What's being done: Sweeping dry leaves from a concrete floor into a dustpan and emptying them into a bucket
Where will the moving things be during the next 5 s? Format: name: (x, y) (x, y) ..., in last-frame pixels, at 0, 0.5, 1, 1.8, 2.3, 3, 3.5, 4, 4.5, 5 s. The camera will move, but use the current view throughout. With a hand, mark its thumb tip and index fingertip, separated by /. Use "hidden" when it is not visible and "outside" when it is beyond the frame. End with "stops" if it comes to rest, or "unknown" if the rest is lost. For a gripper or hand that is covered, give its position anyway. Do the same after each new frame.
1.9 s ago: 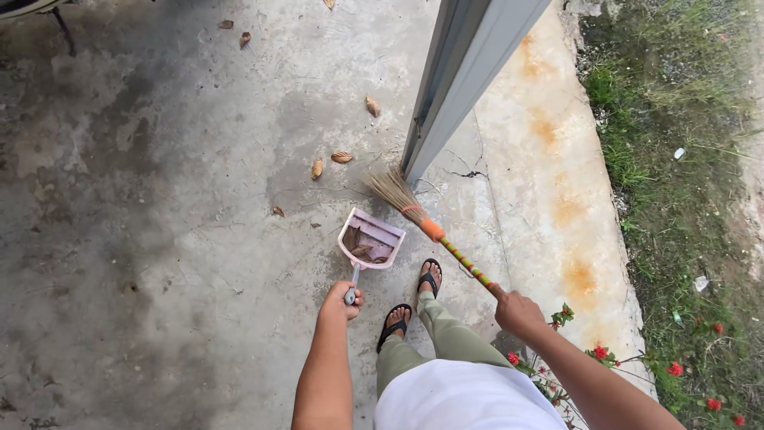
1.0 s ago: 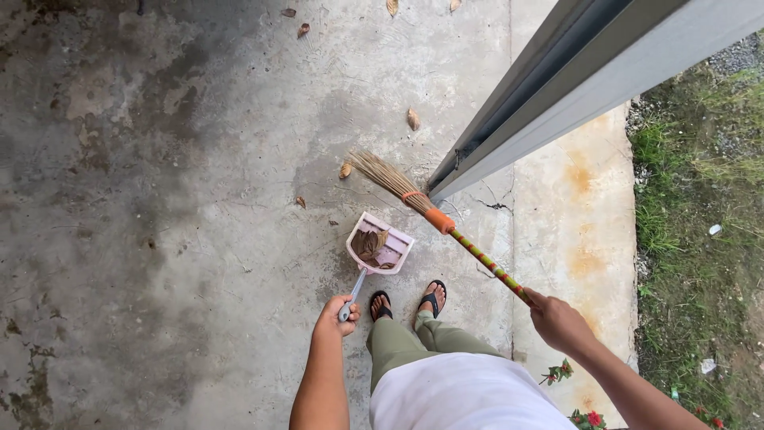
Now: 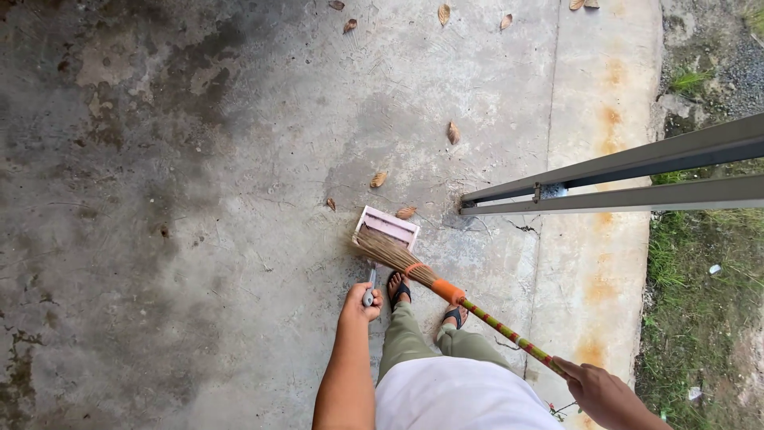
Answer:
stick broom with striped handle: (446, 290) (426, 191) (412, 285) (433, 295) (437, 257) (422, 270) (417, 274) (392, 257) (372, 219) (394, 298)
pink long-handled dustpan: (386, 236) (363, 248) (358, 247) (360, 252) (359, 252) (356, 255) (356, 252) (343, 262) (325, 284) (324, 281)
tan dry leaf: (378, 179) (378, 179) (344, 238) hidden hidden hidden hidden hidden hidden hidden
orange-brown dry leaf: (406, 213) (406, 213) (406, 213) hidden hidden (365, 206) hidden hidden hidden hidden
small brown leaf scrap: (331, 203) (331, 203) (331, 203) (331, 203) (331, 203) (331, 203) (331, 203) (331, 203) (331, 203) (297, 275)
left hand: (372, 283)/(374, 288) (351, 305)/(352, 308) (347, 299)/(351, 299) (350, 307)/(352, 307) (349, 309)/(350, 310) (348, 309)/(351, 308) (349, 307)/(351, 306) (338, 337)/(340, 343) (325, 343)/(329, 346) (327, 346)/(329, 343)
right hand: (572, 379)/(556, 357) (511, 252)/(495, 238) (531, 342)/(518, 329) (532, 380)/(521, 365) (529, 343)/(516, 324) (534, 350)/(522, 331) (523, 324)/(512, 311) (512, 317)/(502, 301) (464, 245)/(452, 237) (522, 319)/(501, 308)

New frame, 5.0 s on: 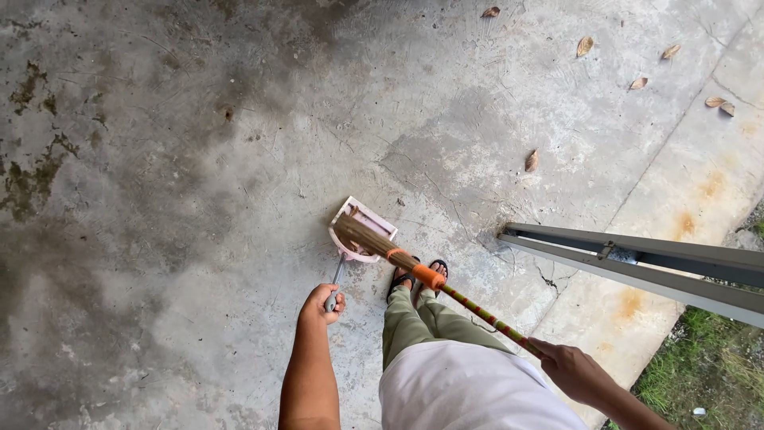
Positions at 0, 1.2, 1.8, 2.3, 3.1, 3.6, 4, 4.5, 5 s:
stick broom with striped handle: (429, 277) (471, 234) (593, 188) (630, 174) (557, 162) (616, 7) outside outside outside
pink long-handled dustpan: (362, 231) (374, 209) (493, 151) (547, 137) (547, 101) (525, 10) outside outside outside
dark brown dry leaf: (491, 12) (491, 12) (491, 12) (491, 12) (491, 12) (491, 12) (491, 12) outside hidden
left hand: (337, 289)/(338, 287) (333, 277)/(334, 283) (439, 199)/(437, 203) (501, 165)/(497, 171) (488, 127)/(488, 129) (479, 63)/(479, 65) (491, 11)/(491, 15) outside outside
right hand: (547, 357)/(527, 337) (556, 363)/(545, 340) (593, 311)/(593, 287) (607, 261)/(607, 249) (556, 280)/(557, 269) (637, 111)/(627, 111) outside outside outside

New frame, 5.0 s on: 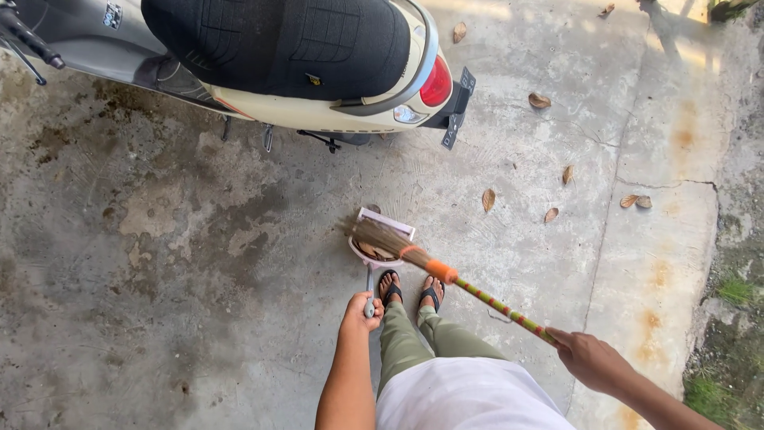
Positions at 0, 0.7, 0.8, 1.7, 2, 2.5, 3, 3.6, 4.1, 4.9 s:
stick broom with striped handle: (442, 271) (423, 247) (423, 263) (429, 154) (459, 164) (480, 176) (482, 155) (583, 229) (609, 215) (635, 209)
pink long-handled dustpan: (381, 239) (368, 242) (368, 241) (376, 203) (384, 199) (405, 196) (412, 200) (453, 208) (495, 219) (510, 210)
left hand: (372, 291)/(375, 293) (361, 293)/(361, 295) (359, 293)/(359, 297) (370, 273)/(372, 278) (387, 267)/(389, 272) (405, 267)/(407, 269) (408, 277)/(409, 281) (434, 280)/(434, 283) (477, 271)/(479, 277) (486, 268)/(489, 271)
right hand: (558, 345)/(545, 329) (526, 290)/(516, 279) (536, 309)/(526, 297) (518, 211)/(501, 194) (548, 209)/(529, 201) (594, 234)/(570, 221) (567, 208)/(542, 200) (670, 339)/(660, 325) (687, 302)/(670, 292) (740, 305)/(723, 294)

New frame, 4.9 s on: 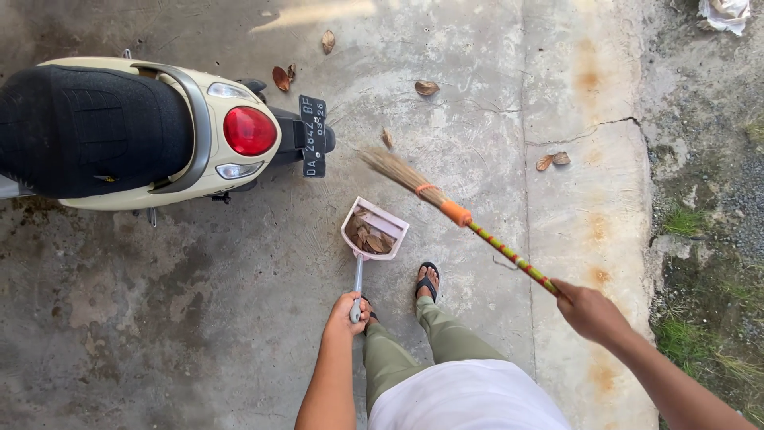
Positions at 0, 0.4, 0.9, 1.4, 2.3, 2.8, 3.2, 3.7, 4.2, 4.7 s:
stick broom with striped handle: (456, 213) (451, 128) (445, 150) (471, 128) (533, 55) (591, 113) (638, 157) (697, 176) (656, 162) (632, 170)
pink long-handled dustpan: (374, 229) (384, 192) (383, 173) (393, 151) (445, 90) (489, 73) (564, 74) (593, 112) (571, 124) (573, 117)
grey-brown dry leaf: (560, 158) (560, 158) (560, 158) (560, 158) (560, 158) (560, 158) (560, 158) (560, 158) (649, 85) hidden
left hand: (361, 295)/(362, 298) (375, 248)/(376, 252) (372, 218)/(372, 222) (380, 212)/(380, 214) (432, 137)/(433, 143) (442, 142)/(445, 143) (483, 115)/(481, 117) (526, 122)/(526, 127) (526, 131)/(524, 133) (513, 128)/(516, 129)
right hand: (557, 295)/(551, 282) (529, 192)/(519, 184) (550, 193)/(534, 189) (602, 179)/(587, 175) (657, 74)/(632, 81) (705, 211)/(679, 203) (691, 286)/(675, 278) (692, 259)/(682, 258) (671, 253)/(653, 249) (656, 279)/(643, 272)

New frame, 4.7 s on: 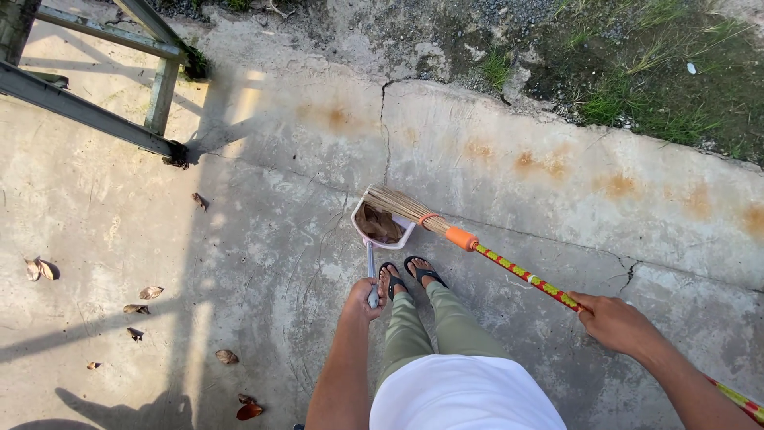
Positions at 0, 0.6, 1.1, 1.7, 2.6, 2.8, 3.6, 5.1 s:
stick broom with striped handle: (462, 238) (447, 247) (456, 258) (462, 254) (458, 286) (472, 285) (482, 281) (453, 264)
pink long-handled dustpan: (383, 220) (379, 225) (375, 234) (374, 236) (360, 236) (363, 235) (353, 235) (356, 236)
left hand: (378, 283)/(380, 284) (370, 279)/(371, 280) (364, 293)/(366, 293) (367, 295)/(368, 294) (354, 308)/(355, 310) (353, 306)/(353, 307) (351, 306)/(352, 309) (346, 297)/(349, 295)
right hand: (584, 308)/(569, 292) (556, 304)/(543, 288) (590, 330)/(573, 313) (580, 307)/(567, 298) (587, 375)/(571, 347) (604, 379)/(589, 351) (622, 383)/(611, 356) (567, 353)/(555, 337)

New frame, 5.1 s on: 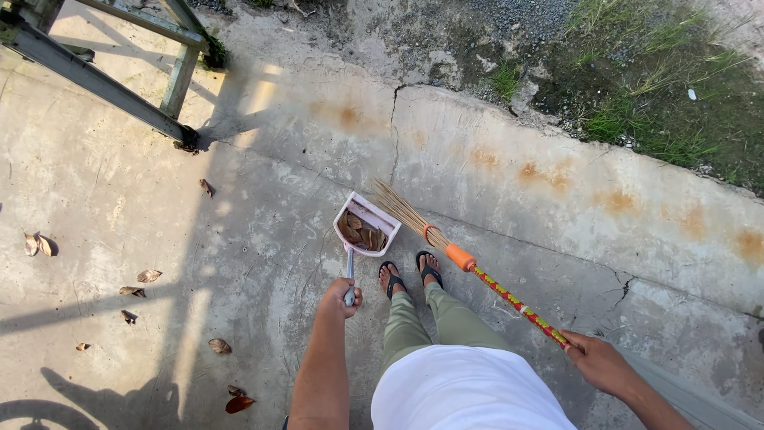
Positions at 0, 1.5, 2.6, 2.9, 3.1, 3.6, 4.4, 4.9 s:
stick broom with striped handle: (461, 257) (450, 244) (440, 279) (438, 274) (447, 261) (479, 259) (581, 361) outside
pink long-handled dustpan: (365, 226) (356, 251) (349, 256) (349, 256) (349, 255) (383, 225) (604, 231) outside
orange-brown dry leaf: (402, 203) (402, 203) (357, 268) (356, 269) (355, 269) (388, 239) (578, 239) (650, 397)
left hand: (352, 284)/(355, 284) (330, 308)/(330, 308) (327, 312)/(331, 312) (324, 318)/(328, 319) (322, 323)/(326, 323) (339, 327)/(335, 330) (453, 300)/(457, 297) (544, 363)/(545, 361)
right hand: (569, 346)/(557, 331) (543, 322)/(535, 310) (551, 338)/(539, 326) (558, 342)/(544, 328) (562, 333)/(550, 319) (562, 366)/(557, 352) outside outside

